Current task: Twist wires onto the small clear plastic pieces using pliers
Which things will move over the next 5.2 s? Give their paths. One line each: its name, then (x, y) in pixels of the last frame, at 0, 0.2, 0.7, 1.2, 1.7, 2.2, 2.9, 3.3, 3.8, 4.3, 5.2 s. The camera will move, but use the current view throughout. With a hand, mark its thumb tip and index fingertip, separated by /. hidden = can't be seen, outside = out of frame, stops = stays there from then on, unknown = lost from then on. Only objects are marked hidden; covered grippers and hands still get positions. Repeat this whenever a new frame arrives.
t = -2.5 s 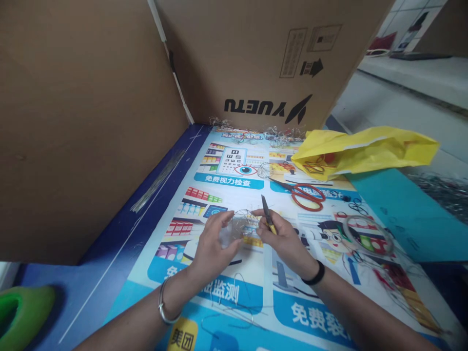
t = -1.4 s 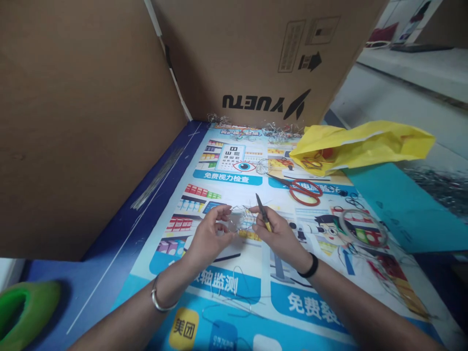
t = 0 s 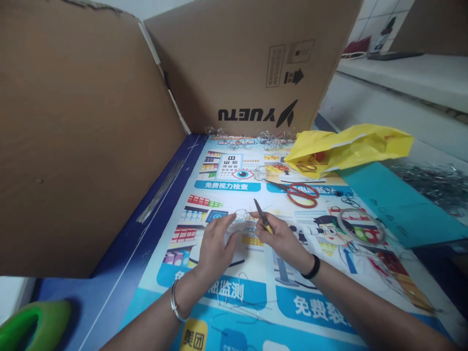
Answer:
silver wire-frame craft piece: (242, 223) (242, 223) (244, 223) (244, 223) (245, 224) (244, 226) (250, 224) (250, 226) (250, 225) (249, 227) (248, 233)
left hand: (233, 232)/(237, 216) (233, 231)/(237, 216) (235, 230)/(239, 216) (236, 231)/(238, 212) (236, 234)/(239, 219) (236, 234)/(237, 221) (246, 226)/(248, 215) (243, 226)/(245, 216) (242, 224)/(242, 225) (238, 221)/(242, 217) (241, 226)/(248, 219)
right hand: (256, 228)/(250, 215) (256, 228)/(251, 215) (256, 227)/(251, 214) (256, 227)/(251, 214) (257, 226)/(253, 214) (259, 227)/(257, 222) stops

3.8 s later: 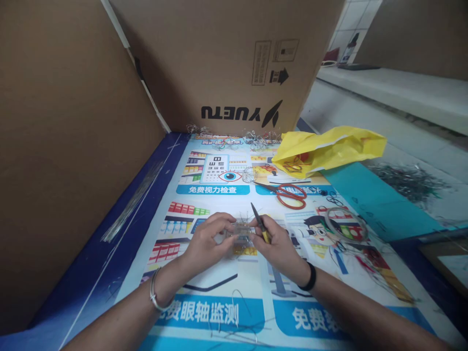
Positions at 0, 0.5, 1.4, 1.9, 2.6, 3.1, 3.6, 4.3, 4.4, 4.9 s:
left hand: (234, 235)/(234, 236) (229, 231)/(233, 227) (232, 236)/(239, 228) (228, 233)/(235, 228) (229, 228)/(232, 224) (230, 229)/(234, 223) (232, 231)/(236, 221) (233, 231)/(237, 220) (234, 231)/(237, 221) (237, 233)/(239, 224)
right hand: (253, 236)/(251, 228) (253, 237)/(250, 230) (252, 239)/(247, 229) (252, 240)/(248, 228) (254, 231)/(253, 224) (255, 232)/(252, 225) (255, 232)/(252, 226) (254, 233)/(249, 218) stops

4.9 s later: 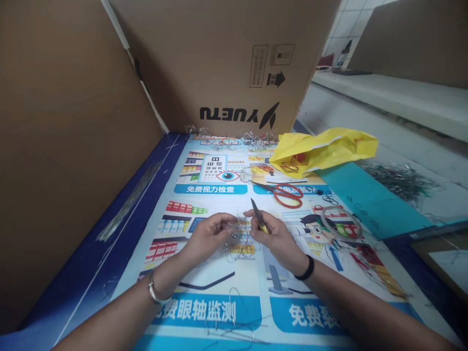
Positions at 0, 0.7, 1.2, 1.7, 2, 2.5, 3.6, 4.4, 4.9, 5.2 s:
right hand: (252, 231)/(247, 216) (251, 231)/(248, 219) (251, 228)/(248, 218) (254, 231)/(248, 219) (254, 232)/(248, 219) (254, 231)/(248, 219) (253, 231)/(247, 217) (251, 233)/(242, 215) (253, 233)/(243, 223) (251, 233)/(243, 227)

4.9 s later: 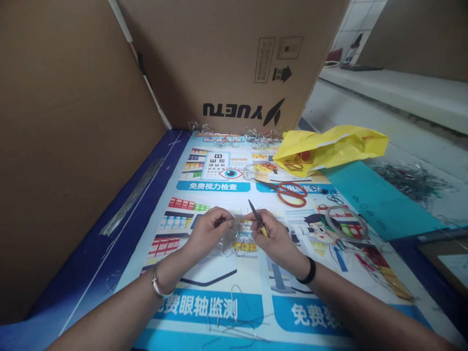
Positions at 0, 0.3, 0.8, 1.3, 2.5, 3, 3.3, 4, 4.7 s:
yellow-handled needle-nose pliers: (258, 219) (256, 220) (264, 214) (269, 207) (257, 215) (247, 221) (246, 223) (258, 214) (259, 210)
silver wire-frame craft piece: (236, 237) (235, 236) (232, 234) (229, 233) (228, 235) (221, 241) (221, 243) (218, 238) (236, 256)
left hand: (230, 222)/(232, 224) (231, 223)/(231, 223) (230, 220)/(231, 221) (229, 220)/(229, 221) (229, 216)/(231, 221) (224, 208)/(230, 218) (226, 209)/(232, 219) (218, 208)/(217, 215) (241, 232)/(243, 235)
right hand: (256, 231)/(246, 221) (253, 231)/(245, 225) (255, 227)/(250, 214) (262, 214)/(263, 208) (259, 217)/(263, 219) (258, 223)/(247, 218) (260, 226)/(246, 221) (254, 220)/(253, 213) (252, 223)/(253, 227)

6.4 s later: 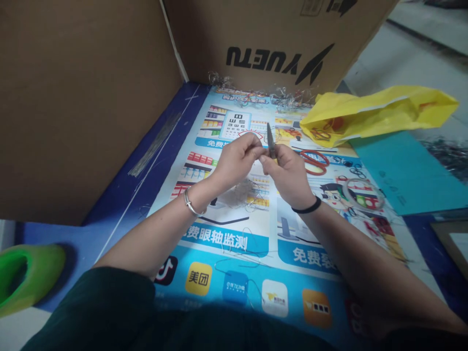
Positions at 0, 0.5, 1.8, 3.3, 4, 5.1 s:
yellow-handled needle-nose pliers: (272, 148) (274, 149) (269, 162) (268, 162) (271, 164) (274, 164)
left hand: (261, 149)/(259, 155) (261, 150)/(262, 158) (247, 139)/(247, 145) (254, 140)/(254, 145) (260, 144)/(263, 150) (255, 153)/(255, 161)
right hand: (260, 156)/(266, 161) (264, 156)/(268, 160) (268, 163)/(264, 173) (266, 166)/(272, 177) stops

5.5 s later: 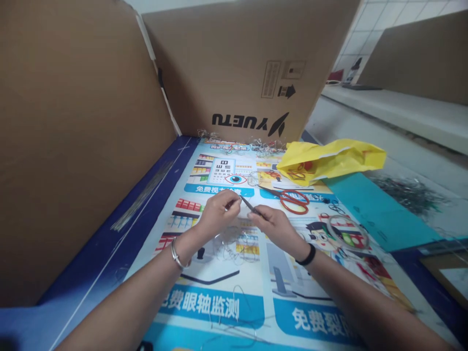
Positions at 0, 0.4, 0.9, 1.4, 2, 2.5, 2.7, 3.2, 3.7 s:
yellow-handled needle-nose pliers: (253, 209) (257, 215) (258, 231) stops
left hand: (238, 201)/(238, 207) (230, 227)/(234, 225) (232, 226)/(229, 234) (233, 225)/(230, 236) (234, 227)/(229, 237) (234, 230)/(234, 235) (233, 231)/(234, 231) stops
right hand: (251, 215)/(256, 224) (253, 218)/(257, 224) (257, 234)/(260, 237) (258, 234)/(261, 237) (264, 232)/(259, 230) (256, 234)/(258, 235) stops

